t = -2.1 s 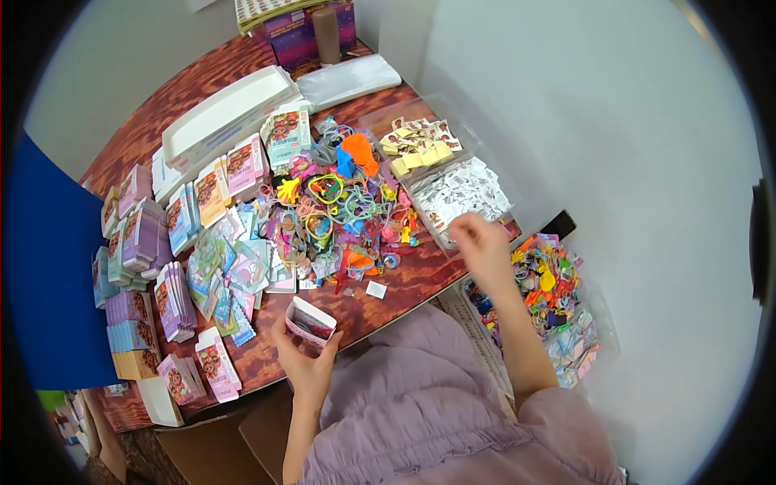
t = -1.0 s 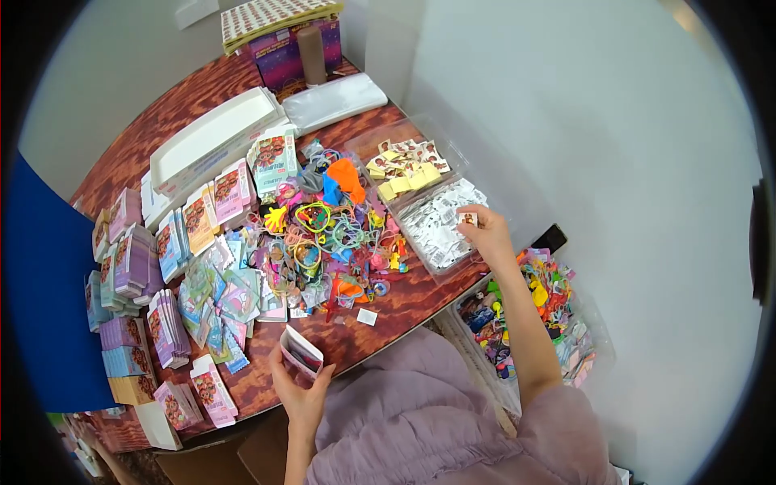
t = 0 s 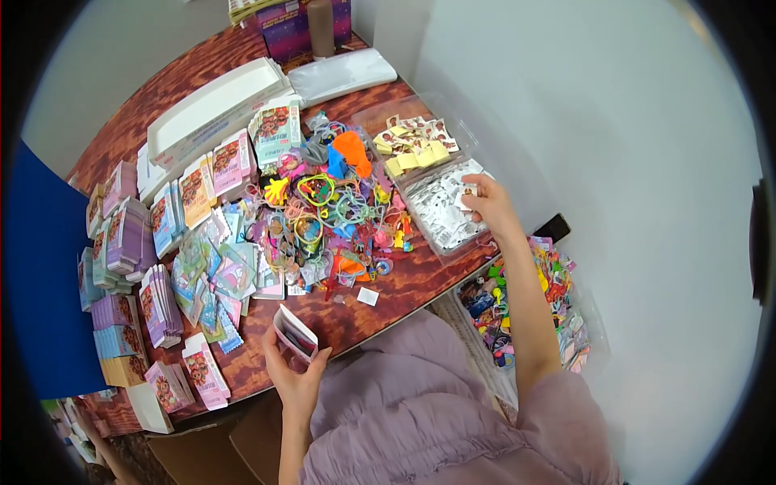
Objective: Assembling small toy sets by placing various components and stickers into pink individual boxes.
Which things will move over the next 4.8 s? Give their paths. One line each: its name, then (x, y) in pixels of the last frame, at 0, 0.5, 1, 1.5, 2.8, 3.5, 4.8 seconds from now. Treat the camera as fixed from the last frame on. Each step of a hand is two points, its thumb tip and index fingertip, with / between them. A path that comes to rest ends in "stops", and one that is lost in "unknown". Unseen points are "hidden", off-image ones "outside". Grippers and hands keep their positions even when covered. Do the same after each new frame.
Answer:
pink toy box: (295, 336) (303, 333) (304, 341) (322, 332) (293, 351) (304, 364) (346, 372)
small white sachet: (464, 201) (474, 194) (480, 193) (421, 244) hidden hidden hidden
left hand: (326, 350)/(279, 321) (334, 352)/(286, 323) (334, 360)/(285, 331) (337, 347)/(295, 323) (322, 364)/(277, 341) (337, 366)/(274, 347) (343, 375)/(304, 346)
right hand: (462, 196)/(462, 190) (463, 189)/(467, 188) (477, 186)/(477, 181) (426, 236)/(426, 226) (426, 239)/(429, 240) (319, 385)/(301, 371) (351, 359)/(344, 354)

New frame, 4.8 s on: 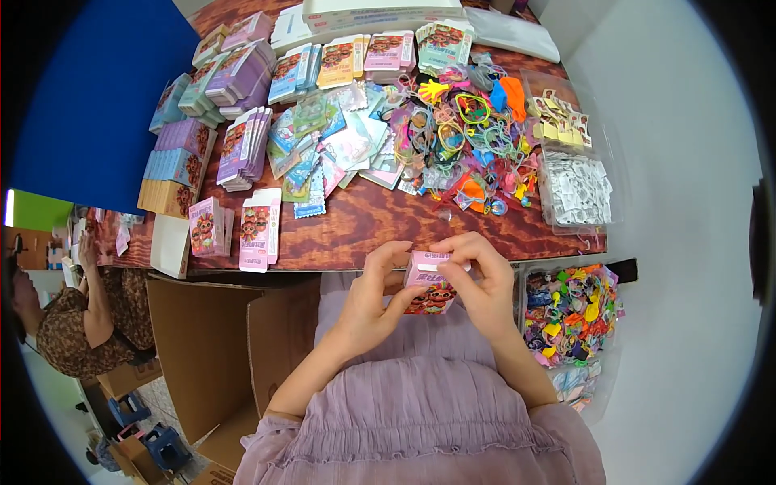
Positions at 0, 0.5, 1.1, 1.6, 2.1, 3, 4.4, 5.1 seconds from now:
pink toy box: (429, 284) (425, 295) (429, 304) (420, 299) (425, 301) (418, 304) (423, 311) (428, 319)
left hand: (418, 287)/(399, 240) (415, 293)/(403, 243) (419, 281)/(423, 255) (407, 278)/(409, 248) (409, 281)/(413, 253) (402, 279)/(406, 255) (413, 289)/(413, 261) (420, 297)/(419, 264)
right hand: (444, 271)/(441, 262) (443, 273)/(440, 265) (450, 279)/(448, 273) (442, 279)/(439, 273) (445, 278)/(446, 274) (444, 283)/(444, 276) (440, 293)/(439, 288) (437, 291)/(440, 289)

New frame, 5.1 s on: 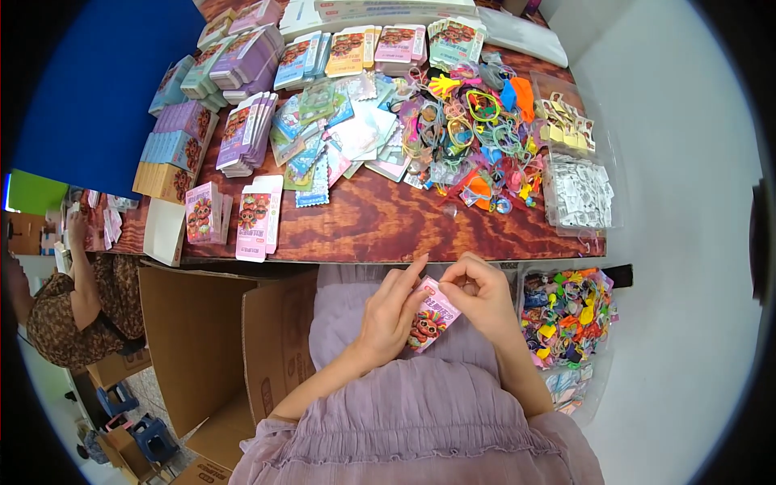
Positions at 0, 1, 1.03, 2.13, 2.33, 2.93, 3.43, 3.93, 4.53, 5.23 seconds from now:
pink toy box: (430, 315) (419, 306) (420, 307) (424, 278) (416, 272) (402, 271) (391, 274) (389, 280) (386, 282) (395, 269)
left hand: (423, 293)/(424, 258) (401, 283)/(411, 261) (401, 283)/(410, 261) (413, 297)/(416, 249) (406, 289)/(406, 245) (394, 280)/(380, 251) (397, 282)/(366, 252) (416, 290)/(363, 253) (411, 288)/(358, 246) (403, 283)/(365, 243)
right hand: (440, 287)/(444, 285) (449, 302)/(444, 285) (449, 303)/(444, 285) (448, 271)/(440, 254) (446, 284)/(439, 265) (428, 289)/(432, 282) (414, 294)/(420, 290) (415, 306)/(422, 304) (422, 320)/(431, 318) (426, 298)/(428, 284)

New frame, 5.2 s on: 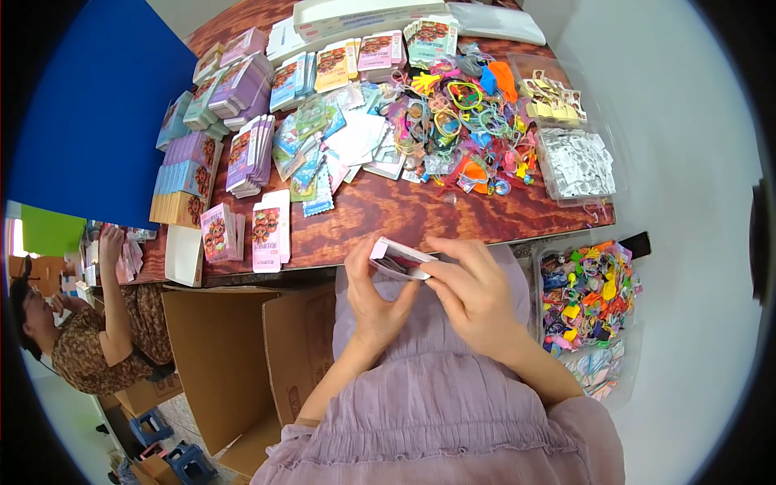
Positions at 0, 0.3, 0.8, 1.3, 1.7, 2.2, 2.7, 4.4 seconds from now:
pink toy box: (401, 261) (415, 267) (429, 284) (437, 280) (430, 275) (428, 258) (196, 225) (201, 218)
left hand: (414, 276)/(370, 240) (428, 288)/(384, 244) (424, 287)/(410, 252) (430, 293)/(409, 247) (427, 286)/(412, 243) (444, 277)/(413, 226) (233, 232)/(189, 218) unknown
right hand: (433, 284)/(432, 269) (439, 272)/(444, 250) (450, 261)/(448, 255) (445, 257)/(448, 254) (449, 268)/(444, 258) (454, 240)/(451, 232) (416, 244)/(409, 243) (711, 343)/(693, 327)

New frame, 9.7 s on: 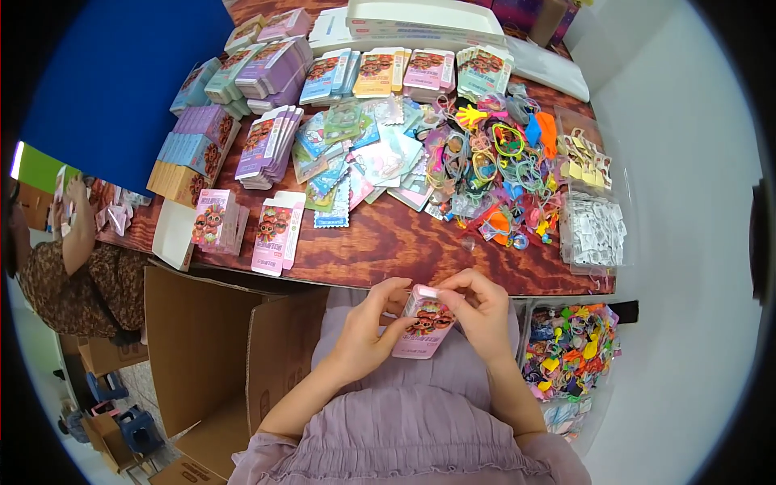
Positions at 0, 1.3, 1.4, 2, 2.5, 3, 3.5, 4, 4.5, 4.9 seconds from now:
pink toy box: (424, 323) (359, 279) (333, 267) (327, 270) (332, 263) (353, 270) (380, 271) (387, 267) (401, 266) (410, 267)
green clear sticker packet: (344, 120) (344, 120) (344, 120) (350, 139) (369, 162) stops
pale blue card packet: hidden hidden hidden hidden hidden (426, 141) (416, 265) hidden hidden hidden
thin red plastic toy: (481, 217) (481, 217) (481, 217) hidden hidden hidden hidden hidden (506, 200) (436, 248)
left hand: (410, 320)/(405, 277) (395, 297)/(347, 242) (372, 297)/(324, 243) (350, 302)/(315, 254) (356, 294)/(320, 249) (368, 301)/(335, 248) (375, 297)/(357, 245) (387, 296)/(364, 246) (411, 296)/(390, 247) (410, 293)/(394, 245)
right hand: (440, 297)/(443, 290) (383, 263)/(380, 265) (368, 234)/(370, 238) (363, 161)/(361, 132) (393, 186)/(369, 149) (457, 141)/(454, 137) (423, 250)/(431, 251) (477, 227)/(479, 222) (513, 201)/(510, 193) (460, 265)/(460, 253)

